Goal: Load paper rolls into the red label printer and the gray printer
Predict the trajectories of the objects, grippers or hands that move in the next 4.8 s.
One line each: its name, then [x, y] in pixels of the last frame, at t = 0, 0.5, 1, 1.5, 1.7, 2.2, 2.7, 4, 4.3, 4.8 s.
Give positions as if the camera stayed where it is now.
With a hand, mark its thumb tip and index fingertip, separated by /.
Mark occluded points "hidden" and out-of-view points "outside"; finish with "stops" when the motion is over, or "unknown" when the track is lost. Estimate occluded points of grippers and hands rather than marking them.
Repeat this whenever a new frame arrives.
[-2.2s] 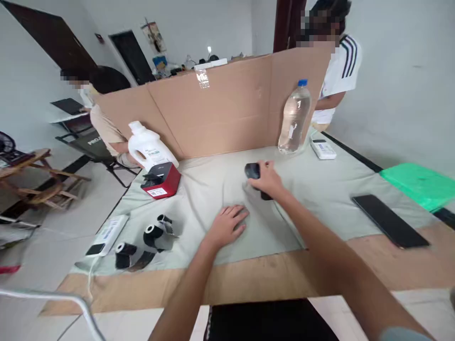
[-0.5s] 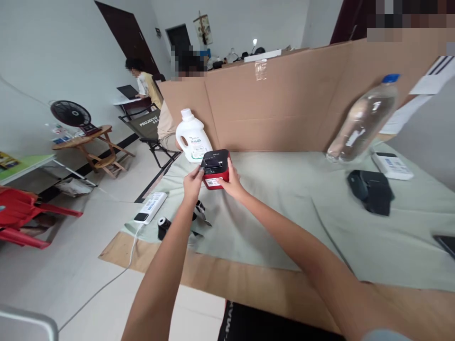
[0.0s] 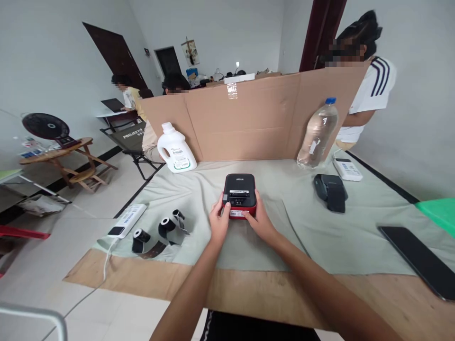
black paper roll: [141, 240] [141, 240] [141, 240] [141, 240] [141, 240] [141, 240] [141, 240] [211, 191] [240, 192] [239, 199]
black paper roll: hidden hidden hidden [240, 196] [240, 196] [239, 191] [193, 185] [192, 201] stops
left hand: [228, 201]/[224, 192] [229, 204]/[226, 194] [230, 206]/[233, 202] [228, 207]/[232, 201] [228, 207]/[232, 201] [228, 207]/[231, 200] [231, 207]/[233, 203] [229, 207]/[229, 198] [230, 208]/[230, 197] [230, 210]/[238, 204]
right hand: [245, 210]/[255, 189] [247, 211]/[256, 190] [247, 211]/[252, 194] [250, 209]/[251, 192] [255, 190]/[249, 190] [242, 194]/[241, 194] [191, 182]/[198, 178] [212, 188]/[210, 182] [245, 189]/[240, 189] [243, 186]/[243, 193]

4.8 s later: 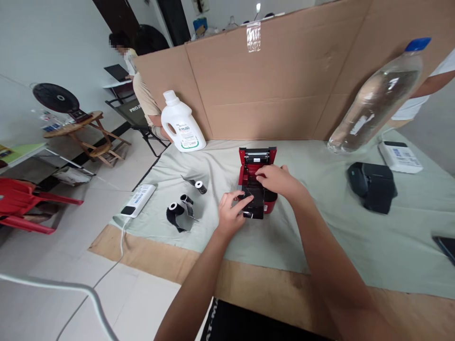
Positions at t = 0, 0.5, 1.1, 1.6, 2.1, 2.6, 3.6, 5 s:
black paper roll: [200, 188] [200, 188] [200, 188] [200, 188] [200, 188] [199, 189] [215, 208] [204, 214]
left hand: [243, 203]/[253, 197] [239, 204]/[254, 199] [245, 202]/[243, 179] [246, 203]/[236, 176] [244, 203]/[238, 179] [194, 189]/[204, 187] [212, 201]/[213, 207] [237, 190]/[237, 187]
right hand: [260, 175]/[258, 183] [270, 167]/[264, 164] [269, 182]/[270, 166] [273, 179]/[270, 167] [274, 181]/[271, 169] [275, 180]/[271, 170] [275, 180]/[271, 170] [278, 189]/[272, 180]

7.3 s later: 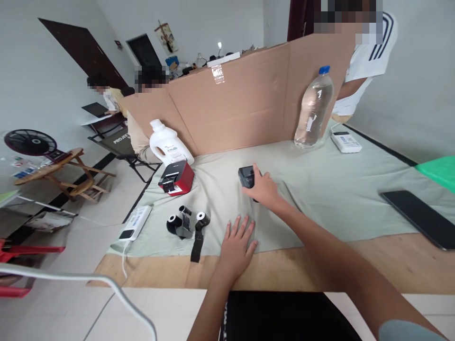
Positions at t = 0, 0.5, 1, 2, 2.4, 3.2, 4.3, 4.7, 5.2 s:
gray printer: [249, 180] [246, 189] [247, 189] [246, 185] [246, 182] [241, 177] [243, 182] [243, 182] [244, 179]
black paper roll: [202, 220] [202, 220] [202, 220] [202, 220] [202, 220] [202, 220] [214, 186] [241, 170] [241, 179]
black paper roll: hidden hidden hidden [244, 177] [246, 175] [198, 178] [190, 202] stops
right hand: [245, 188]/[256, 166] [241, 180]/[254, 164] [252, 177]/[256, 167] [252, 172]/[249, 166] [249, 181]/[247, 178] [195, 177]/[195, 175] [217, 190]/[217, 181] [241, 175]/[241, 168] [249, 182]/[240, 178]

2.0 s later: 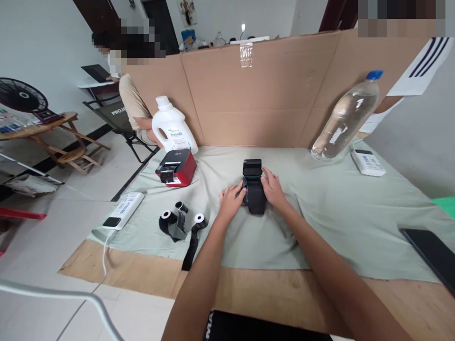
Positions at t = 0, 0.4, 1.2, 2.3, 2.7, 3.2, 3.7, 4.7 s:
gray printer: [254, 190] [254, 187] [251, 180] [253, 186] [254, 189] [255, 184] [254, 186] [253, 189]
black paper roll: [200, 222] [200, 222] [200, 222] [222, 188] [255, 175] [251, 184] [253, 181] hidden
black paper roll: [252, 181] [255, 178] [204, 175] [188, 198] stops
left hand: [244, 190]/[244, 182] [245, 189]/[244, 181] [245, 190]/[243, 182] [243, 189]/[240, 187] [240, 187]/[241, 180] [243, 193]/[246, 186] [245, 192]/[249, 188] [250, 202]/[255, 202]
right hand: [263, 177]/[260, 169] [256, 186]/[255, 181] [200, 174]/[200, 171] [224, 195]/[225, 183] [253, 181]/[254, 172] [260, 189]/[250, 182] [257, 182]/[250, 176] [258, 182]/[254, 180]

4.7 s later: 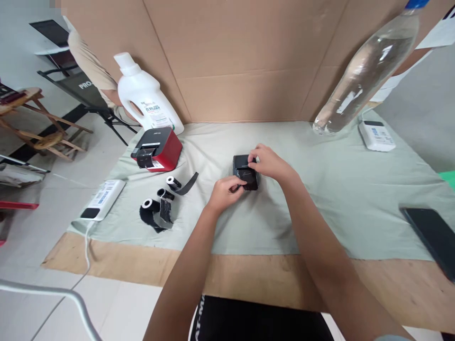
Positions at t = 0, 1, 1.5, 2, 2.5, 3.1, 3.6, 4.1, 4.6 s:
red label printer: [157, 150] [157, 150] [157, 150] [157, 150] [155, 149] [249, 165] [245, 166] stops
gray printer: [245, 171] [309, 153] [341, 158] [348, 159] stops
left hand: [241, 187]/[247, 186] [257, 202]/[261, 188] [257, 203]/[261, 188] [130, 156]/[130, 151] [139, 150]/[140, 147] [234, 175]/[230, 158] [232, 175]/[229, 163] [228, 181]/[230, 174] [223, 177]/[230, 172]
right hand: [251, 164]/[246, 162] [304, 155]/[320, 139] [333, 152]/[357, 131] [193, 163]/[191, 152] [155, 162]/[166, 144] [254, 184]/[264, 155] [250, 183]/[259, 158] [251, 186]/[266, 158] [252, 186]/[266, 157]

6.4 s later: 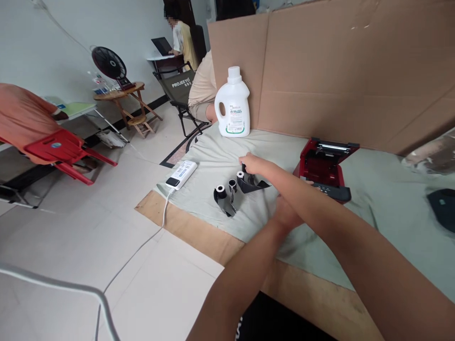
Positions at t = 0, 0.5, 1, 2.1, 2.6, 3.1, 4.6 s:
red label printer: hidden [325, 175] [324, 175] [332, 185] [332, 185] [332, 185] [334, 179]
black paper roll: [245, 167] [245, 166] [246, 166] [258, 163] [247, 166] [250, 195] [256, 196]
black paper roll: [242, 179] [245, 185] [253, 184] [357, 154] [345, 153] [347, 154] [330, 182]
right hand: [248, 168]/[241, 165] [235, 176]/[240, 175] [255, 185]/[252, 183] [364, 158]/[356, 157] [348, 159]/[340, 159] [354, 158]/[344, 154] [344, 156]/[333, 158]

